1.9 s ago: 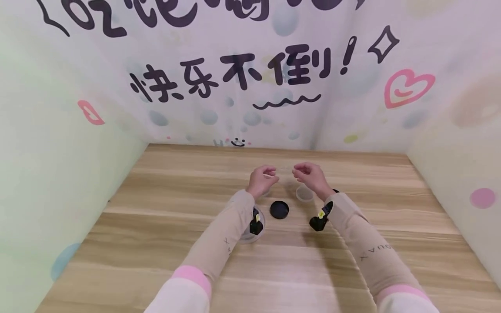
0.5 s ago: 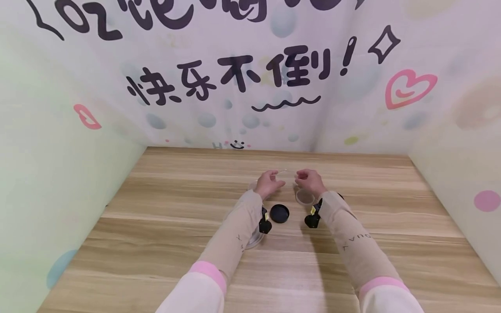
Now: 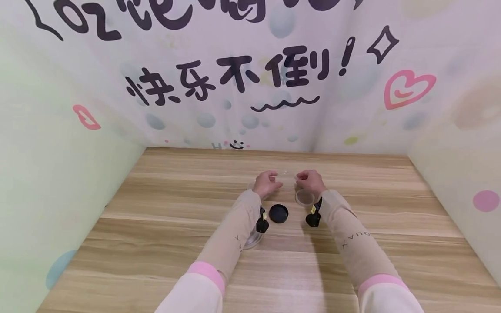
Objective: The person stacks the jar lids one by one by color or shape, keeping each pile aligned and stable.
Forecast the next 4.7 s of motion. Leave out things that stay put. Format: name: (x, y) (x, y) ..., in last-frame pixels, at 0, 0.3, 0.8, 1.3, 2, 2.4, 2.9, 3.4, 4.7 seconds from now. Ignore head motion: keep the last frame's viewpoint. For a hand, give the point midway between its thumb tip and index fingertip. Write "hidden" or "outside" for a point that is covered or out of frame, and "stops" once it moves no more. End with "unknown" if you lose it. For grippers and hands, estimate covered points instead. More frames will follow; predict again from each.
clear plastic lid: (286, 182) (286, 182) (286, 182) (286, 182) (286, 180) (283, 179) (277, 182) (266, 191) (246, 214)
left hand: (280, 179) (280, 179) (277, 180) (277, 180) (275, 177) (272, 175) (265, 176) (257, 182) (238, 202)
right hand: (296, 179) (297, 180) (296, 180) (296, 179) (296, 173) (292, 171) (286, 173) (274, 181) (253, 203)

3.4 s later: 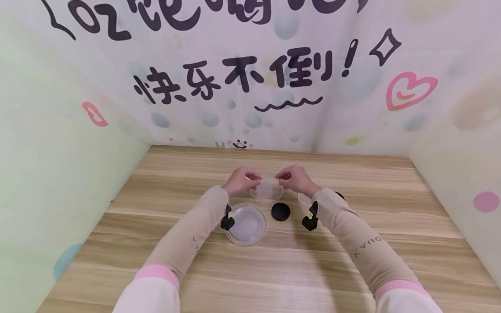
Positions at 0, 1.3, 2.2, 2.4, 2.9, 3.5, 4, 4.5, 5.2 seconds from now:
clear plastic lid: (269, 189) (249, 211) (245, 219) (245, 219) (244, 221) stops
left hand: (260, 180) (241, 199) (238, 207) (238, 208) (238, 209) (238, 211) (238, 212) (239, 209) (244, 191)
right hand: (277, 179) (256, 200) (251, 208) (251, 208) (251, 210) (252, 210) (252, 211) (251, 210) (259, 194)

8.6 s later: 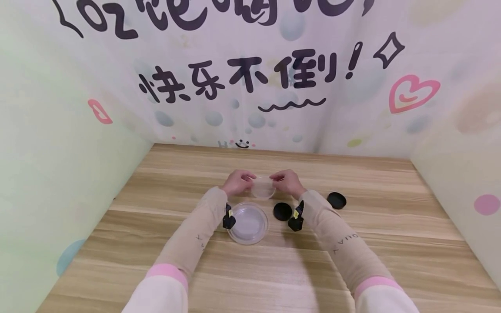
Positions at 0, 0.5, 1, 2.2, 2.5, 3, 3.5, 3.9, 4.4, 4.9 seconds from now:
clear plastic lid: (263, 188) (260, 192) (256, 200) (248, 218) stops
left hand: (254, 182) (253, 182) (248, 190) (241, 206) (240, 208) (241, 209) (240, 209) (241, 208) (243, 201) (250, 196)
right hand: (271, 181) (267, 183) (262, 190) (255, 206) (253, 208) (253, 209) (254, 208) (254, 208) (256, 205) (268, 200)

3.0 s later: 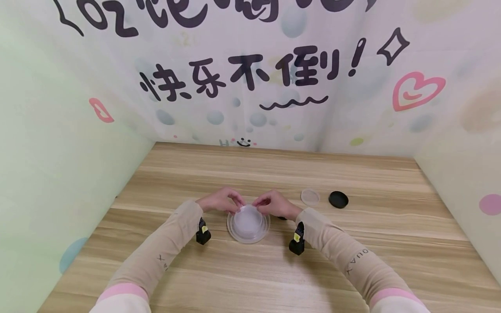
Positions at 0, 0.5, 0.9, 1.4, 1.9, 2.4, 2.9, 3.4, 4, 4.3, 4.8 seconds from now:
left hand: (242, 208) (241, 208) (242, 207) (244, 200) (251, 195) (263, 193) (284, 189) (295, 185) (301, 187) (306, 190) (303, 193)
right hand: (254, 208) (255, 207) (255, 207) (257, 204) (269, 199) (286, 193) (304, 185) (311, 182) (313, 181) (313, 183) (310, 188)

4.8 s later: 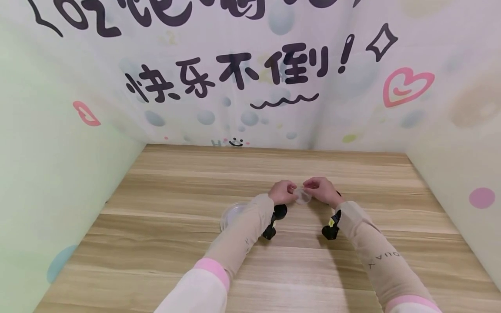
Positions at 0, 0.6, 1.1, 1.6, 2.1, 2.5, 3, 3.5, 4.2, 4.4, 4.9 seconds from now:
small clear plastic lid: (302, 195) (298, 197) (298, 198) (297, 193) (292, 188) (284, 189) (268, 195) (253, 202) (244, 211) (243, 214) (241, 216)
left hand: (297, 192) (293, 194) (293, 194) (294, 187) (287, 182) (277, 182) (262, 187) (247, 195) (238, 203) (237, 205) (236, 209)
right hand: (303, 187) (301, 192) (302, 192) (302, 186) (298, 181) (289, 182) (272, 187) (258, 195) (248, 203) (247, 205) (246, 207)

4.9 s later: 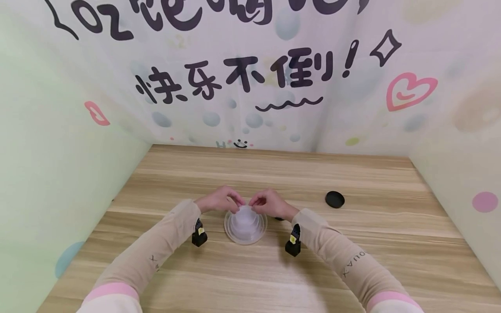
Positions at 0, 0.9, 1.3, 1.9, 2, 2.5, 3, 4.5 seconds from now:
left hand: (240, 208) (241, 211) (241, 211) (247, 201) (250, 200) (271, 198) (290, 196) (326, 196)
right hand: (251, 207) (251, 209) (251, 210) (261, 200) (265, 198) (285, 196) (305, 193) (343, 188)

